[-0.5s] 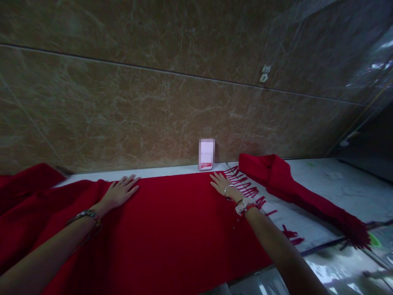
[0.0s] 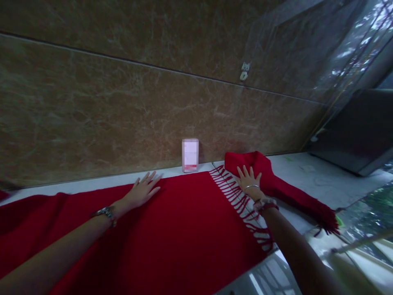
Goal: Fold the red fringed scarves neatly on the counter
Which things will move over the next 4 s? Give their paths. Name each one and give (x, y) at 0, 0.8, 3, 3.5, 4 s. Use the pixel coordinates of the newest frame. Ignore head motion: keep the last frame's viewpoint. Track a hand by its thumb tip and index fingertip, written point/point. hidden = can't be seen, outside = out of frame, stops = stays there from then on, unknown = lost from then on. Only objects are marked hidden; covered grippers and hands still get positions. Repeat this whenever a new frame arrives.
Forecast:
red fringed scarf: (138, 238) (138, 238) (123, 243) (111, 251) (91, 282)
left hand: (159, 187)/(161, 177) (145, 195)/(144, 184) (96, 189)/(101, 189) (63, 196)/(72, 193) outside
right hand: (237, 177)/(238, 168) (192, 197)/(190, 185) unknown

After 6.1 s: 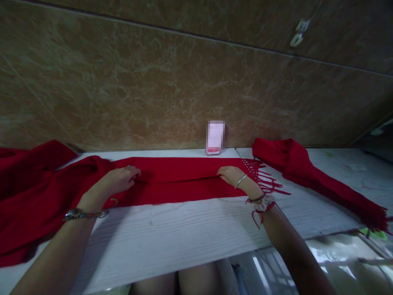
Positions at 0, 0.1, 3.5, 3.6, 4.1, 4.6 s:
red fringed scarf: (150, 180) (148, 181) (147, 189) (146, 189) (147, 192) (148, 193)
right hand: (214, 178)/(212, 172) (218, 174)/(216, 168) (271, 188)/(265, 193) (271, 190)/(265, 196) (273, 193)/(267, 198) (252, 198)/(246, 197)

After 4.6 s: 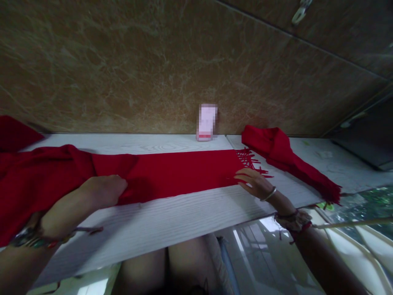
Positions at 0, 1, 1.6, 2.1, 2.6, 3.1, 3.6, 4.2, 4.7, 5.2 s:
red fringed scarf: (135, 177) (123, 182) (136, 177) stops
left hand: (114, 190)/(116, 199) (106, 201)/(124, 201) (154, 187)/(155, 190) (190, 175)/(193, 163) (189, 173)/(193, 169) (196, 177)/(200, 168) (193, 181)/(199, 171) (215, 177)/(217, 166) unknown
right hand: (239, 181)/(234, 180) (225, 184)/(222, 187) (226, 179)/(221, 177) (240, 176)/(237, 167) (251, 178)/(243, 178) (254, 174)/(247, 175) (255, 178)/(248, 180) (227, 178)/(226, 180) (237, 156)/(236, 160) (236, 144)/(236, 144)

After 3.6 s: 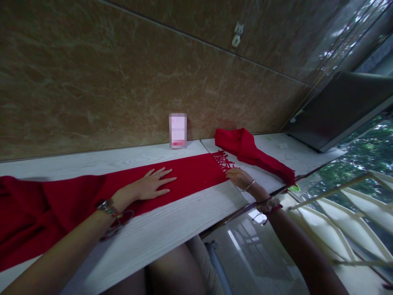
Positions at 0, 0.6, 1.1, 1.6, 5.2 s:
left hand: (170, 190)/(176, 180) (192, 182)/(194, 171) unknown
right hand: (229, 176)/(224, 180) (204, 181)/(204, 183) (211, 158)/(211, 163) (210, 147)/(210, 147) (217, 157)/(218, 154)

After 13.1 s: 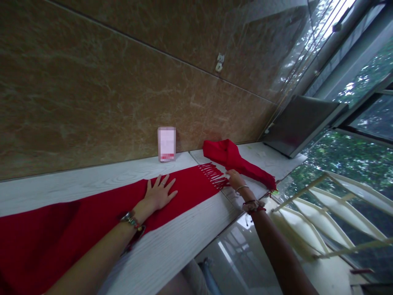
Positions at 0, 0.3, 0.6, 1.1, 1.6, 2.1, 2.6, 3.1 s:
right hand: (228, 178)/(221, 177) (225, 180)/(220, 179) (223, 184)/(218, 185) (227, 184)/(219, 184) (232, 188)/(221, 185) (233, 185)/(225, 182) (213, 181)/(209, 175) (187, 178)/(186, 173)

